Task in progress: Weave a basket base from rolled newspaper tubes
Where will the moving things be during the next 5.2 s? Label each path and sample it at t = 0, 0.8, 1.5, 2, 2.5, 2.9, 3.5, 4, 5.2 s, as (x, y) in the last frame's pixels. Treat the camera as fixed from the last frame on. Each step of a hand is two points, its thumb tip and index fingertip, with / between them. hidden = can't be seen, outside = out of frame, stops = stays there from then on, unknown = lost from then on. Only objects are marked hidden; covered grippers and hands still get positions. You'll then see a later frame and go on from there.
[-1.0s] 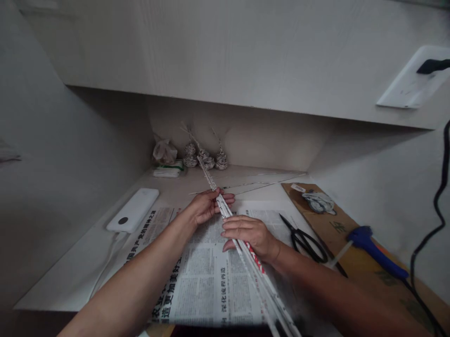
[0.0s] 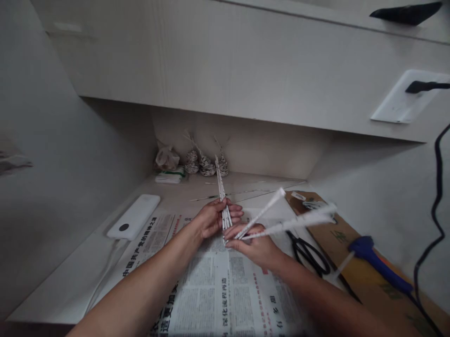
bundle of rolled newspaper tubes: (228, 223) (227, 222) (226, 222) (226, 224) (228, 215) (227, 213) (221, 205) (226, 208) (223, 212)
left hand: (228, 202)/(230, 203) (222, 198)/(225, 199) (223, 197)/(227, 199) (223, 197)/(226, 199) (223, 194)/(226, 199) (208, 187)/(229, 199) (234, 204)/(224, 201) (225, 194)/(229, 196) (209, 191)/(218, 188)
right hand: (224, 245)/(225, 240) (234, 240)/(220, 233) (230, 241)/(219, 238) (226, 243)/(221, 243) (223, 225)/(224, 240) (222, 226)/(223, 241) (219, 228)/(219, 240) (220, 222)/(221, 236) (224, 219)/(218, 226)

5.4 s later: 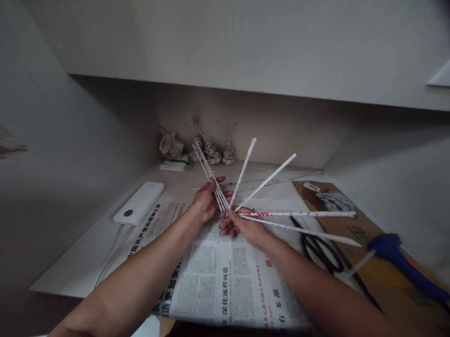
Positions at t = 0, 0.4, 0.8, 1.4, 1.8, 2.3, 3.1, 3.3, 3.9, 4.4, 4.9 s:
left hand: (213, 180)/(223, 178) (221, 181)/(230, 181) (220, 177)/(233, 182) (233, 189)/(236, 191) (237, 191)/(240, 199) (234, 189)/(236, 194) (233, 189)/(236, 193) (232, 187)/(236, 190) (227, 184)/(235, 183) (227, 186)/(231, 189) (218, 182)/(223, 183)
right hand: (227, 209)/(222, 217) (225, 209)/(223, 221) (225, 210)/(223, 222) (223, 210)/(223, 222) (221, 213)/(222, 224) (222, 215)/(221, 223) (225, 213)/(221, 224) (224, 212)/(220, 222) (226, 209)/(222, 219) (224, 210)/(222, 216) (229, 208)/(227, 207)

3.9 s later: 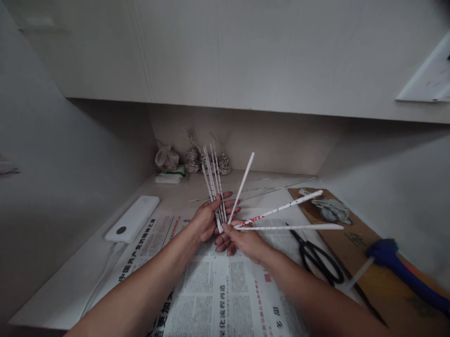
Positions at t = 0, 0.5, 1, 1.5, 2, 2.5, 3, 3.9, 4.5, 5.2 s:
bundle of rolled newspaper tubes: (224, 211) (223, 213) (218, 211) (218, 213) (219, 213) (227, 198) (228, 196) (217, 192) (211, 189) (217, 190)
left hand: (222, 195)/(231, 194) (222, 198)/(227, 201) (213, 194)/(218, 195) (214, 195)/(219, 196) (214, 196)/(218, 197) (229, 199)/(230, 207) (230, 201)/(232, 208) (231, 201)/(228, 201) (224, 196)/(223, 192) (234, 205)/(230, 199)
right hand: (221, 222)/(218, 232) (220, 223)/(218, 229) (225, 221)/(223, 220) (220, 228)/(220, 226) (221, 226)/(221, 227) (218, 230)/(222, 233) (218, 231)/(225, 234) (220, 226)/(222, 229) stops

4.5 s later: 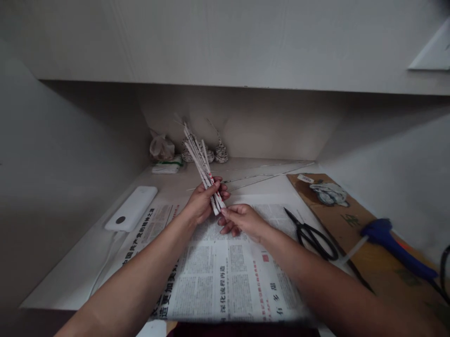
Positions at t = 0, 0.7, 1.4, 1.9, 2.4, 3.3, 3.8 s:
bundle of rolled newspaper tubes: (207, 176) (213, 177) (216, 175) (216, 177) (217, 175) (212, 175) (210, 175)
left hand: (221, 183)/(220, 180) (231, 191)/(228, 185) (233, 195)/(229, 191) (235, 195)/(229, 191) (235, 196)/(231, 192) (230, 190)/(227, 189) (230, 189)/(226, 187)
right hand: (220, 208)/(220, 216) (219, 210)/(222, 216) (220, 211)/(221, 215) (222, 217)/(221, 215) (222, 215)/(221, 210) (220, 212)/(221, 215) (219, 209)/(221, 214)

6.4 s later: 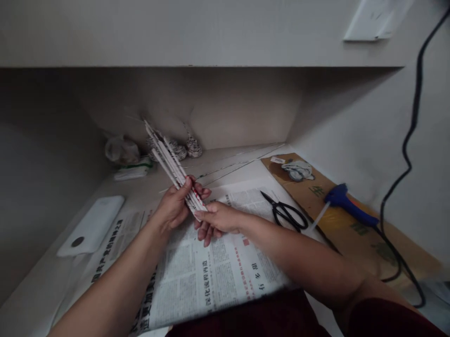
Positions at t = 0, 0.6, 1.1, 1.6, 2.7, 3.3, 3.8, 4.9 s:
bundle of rolled newspaper tubes: (179, 176) (172, 174) (175, 169) (183, 171) (191, 171) (196, 172) (204, 179) (212, 187)
blue hot glue gun: (345, 201) (345, 201) (344, 201) (343, 201) (345, 203) (368, 199) (274, 232) (233, 227)
left hand: (193, 179)/(194, 181) (188, 175)/(189, 181) (195, 178)/(193, 182) (202, 186)/(199, 184) (207, 192)/(203, 188) (209, 195)/(207, 190) (211, 197)/(211, 195) (217, 201)/(217, 200)
right hand: (194, 213)/(196, 227) (204, 197)/(205, 202) (348, 208)/(342, 195) (356, 207)/(351, 193) (353, 215)/(357, 204) (381, 218)/(361, 211) (274, 254)/(270, 243) (236, 239)/(233, 230)

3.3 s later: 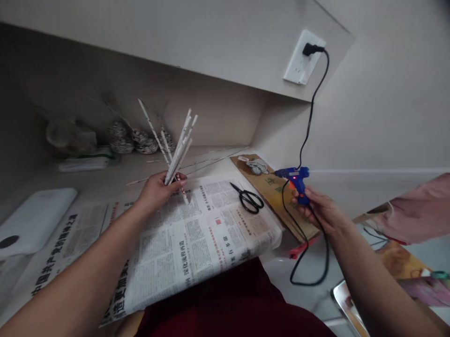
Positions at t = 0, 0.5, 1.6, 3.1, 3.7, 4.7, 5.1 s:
bundle of rolled newspaper tubes: (175, 161) (182, 167) (190, 175) (178, 175) (172, 171) (162, 168) (160, 165)
blue hot glue gun: (296, 179) (241, 202) (208, 205) stops
left hand: (187, 182)/(185, 178) (189, 183)/(188, 182) (195, 187)/(194, 187) (183, 182)/(184, 192) (183, 179)/(182, 182) (181, 178)/(173, 179) (180, 176)/(174, 177)
right hand: (302, 190)/(294, 188) (241, 217)/(238, 214) (212, 215)/(208, 211) (211, 216)/(210, 216) (211, 215)/(214, 220) stops

